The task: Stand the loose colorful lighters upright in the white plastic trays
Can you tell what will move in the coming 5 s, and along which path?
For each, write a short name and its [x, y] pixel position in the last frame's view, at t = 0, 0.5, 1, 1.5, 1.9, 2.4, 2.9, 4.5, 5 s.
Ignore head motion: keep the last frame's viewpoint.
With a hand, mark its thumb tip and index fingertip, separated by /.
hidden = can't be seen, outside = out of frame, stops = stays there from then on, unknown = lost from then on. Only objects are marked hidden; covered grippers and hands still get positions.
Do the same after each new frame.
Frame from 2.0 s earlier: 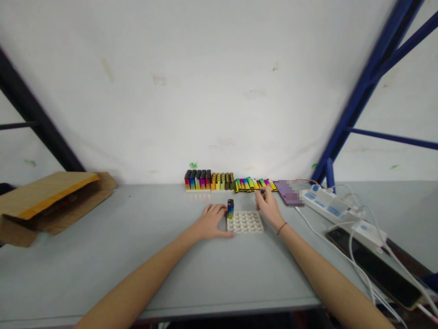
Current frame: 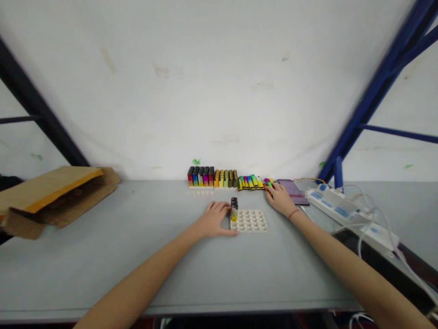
white plastic tray: [248, 220] [248, 220] [245, 223] [244, 225] [242, 226] [243, 220] stops
red and gold lighter: hidden [264, 193] [262, 205] [262, 208] [261, 217] stops
pink and yellow lighter: [268, 184] [266, 183] [268, 190] [267, 192] [262, 194] [257, 196] stops
purple and yellow lighter: hidden hidden [265, 190] [263, 191] [250, 194] stops
left hand: [237, 236]/[232, 212] [237, 236]/[233, 211] [232, 239]/[232, 212] [230, 240]/[232, 212] [227, 241]/[231, 210] [231, 238]/[232, 210] stops
right hand: [266, 192]/[265, 187] [259, 196]/[266, 184] [262, 214]/[264, 199] [259, 208]/[260, 197] [255, 202]/[251, 198] [268, 196]/[266, 194] [272, 190]/[271, 187] [272, 185]/[270, 193] [270, 185]/[268, 194]

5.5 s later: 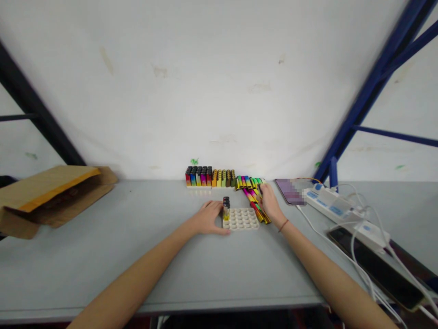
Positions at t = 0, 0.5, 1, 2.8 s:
silver and gold lighter: [261, 189] [228, 217] stops
right hand: [258, 186]/[256, 191] [231, 214]/[228, 211] [232, 216]/[224, 210] [260, 184]/[262, 197]

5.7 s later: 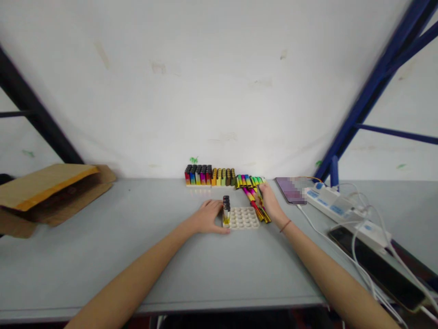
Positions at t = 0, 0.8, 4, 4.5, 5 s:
silver and orange lighter: [261, 188] [229, 219] stops
magenta and gold lighter: [267, 211] [267, 211] [265, 195] [254, 197] [243, 200]
right hand: [259, 184]/[260, 193] [229, 220]/[229, 217] [263, 185]/[257, 193] unknown

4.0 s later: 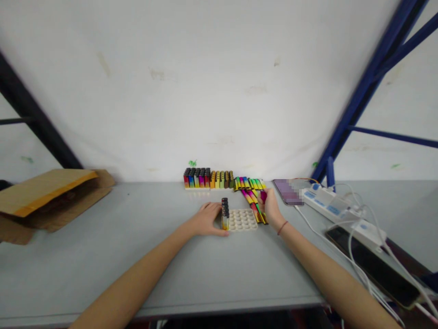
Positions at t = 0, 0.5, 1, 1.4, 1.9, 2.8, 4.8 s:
magenta and gold lighter: [264, 196] [253, 199] [242, 202] [233, 204] stops

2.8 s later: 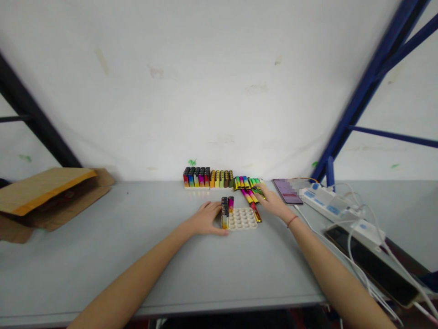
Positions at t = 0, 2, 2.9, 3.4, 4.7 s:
green and gold lighter: [259, 192] hidden hidden [259, 192] [231, 208]

